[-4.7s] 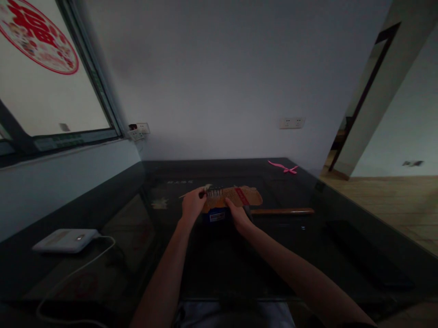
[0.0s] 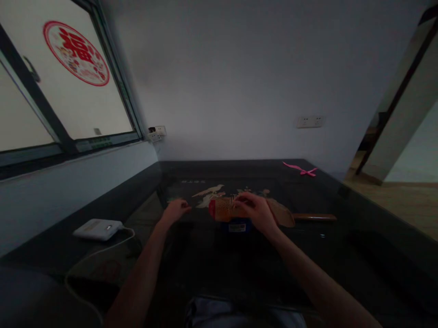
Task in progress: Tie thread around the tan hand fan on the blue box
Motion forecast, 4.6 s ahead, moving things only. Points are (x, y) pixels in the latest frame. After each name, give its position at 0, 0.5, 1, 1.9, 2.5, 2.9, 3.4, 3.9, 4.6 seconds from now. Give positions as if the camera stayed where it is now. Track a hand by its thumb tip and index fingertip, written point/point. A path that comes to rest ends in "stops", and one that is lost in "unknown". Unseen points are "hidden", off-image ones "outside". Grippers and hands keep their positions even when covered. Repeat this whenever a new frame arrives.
small bunch of metal nails: (189, 206) (187, 216) hidden hidden hidden hidden (182, 216) (182, 216) hidden
small bunch of metal nails: (234, 200) (191, 218) (188, 215) hidden hidden hidden (190, 215) (190, 215) hidden
small bunch of metal nails: (233, 200) (233, 200) (233, 200) (233, 200) (233, 200) (233, 200) (232, 198) (232, 198) (198, 194)
small bunch of metal nails: (238, 199) (238, 199) (238, 199) (238, 199) (238, 199) (238, 199) (236, 198) (236, 198) (229, 200)
left hand: (191, 208)/(189, 211) (188, 217)/(187, 217) (184, 214)/(185, 215) (182, 214)/(185, 211) (185, 206)/(188, 204) (227, 200)/(230, 196) (234, 202)/(233, 203) (233, 200)/(233, 201) (197, 196)/(198, 196)
right hand: (235, 203)/(234, 205) (194, 223)/(192, 223) (191, 215)/(191, 217) (191, 214)/(191, 211) (219, 251)/(211, 251) (240, 199)/(236, 196) (237, 199)/(235, 201) (238, 199)/(234, 199) (228, 200)/(228, 202)

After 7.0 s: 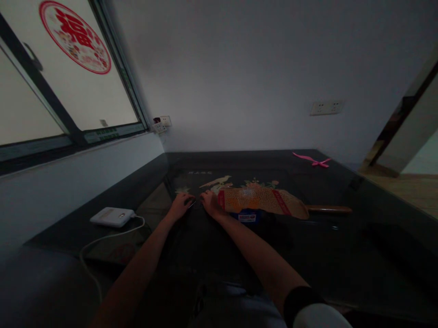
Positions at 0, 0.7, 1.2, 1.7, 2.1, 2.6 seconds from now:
wooden-handled hammer: (313, 209) (313, 209) (313, 209) (313, 213) (301, 217) (303, 218)
left hand: (192, 201)/(195, 198) (202, 204)/(205, 197) (250, 204)/(252, 183) (255, 215)/(260, 188) stops

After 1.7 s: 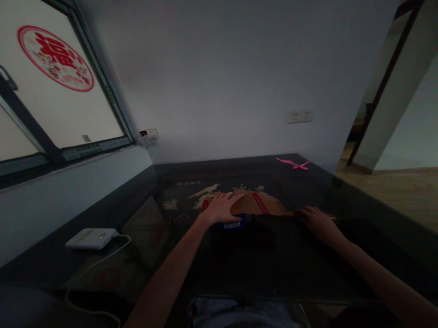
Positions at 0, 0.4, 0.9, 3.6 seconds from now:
tan insole-shaped fan with red stripes: (245, 203) (243, 201) (243, 201) (186, 185)
blue box: (231, 224) (232, 221) (232, 221) (186, 195)
wooden-handled hammer: (293, 214) (282, 219) (284, 220) hidden
left hand: (240, 222)/(243, 195) (242, 218)/(243, 193) (241, 220)/(242, 193) (201, 202)/(203, 198)
right hand: (299, 217)/(294, 212) (301, 226)/(297, 222) (302, 228)/(298, 221) unknown

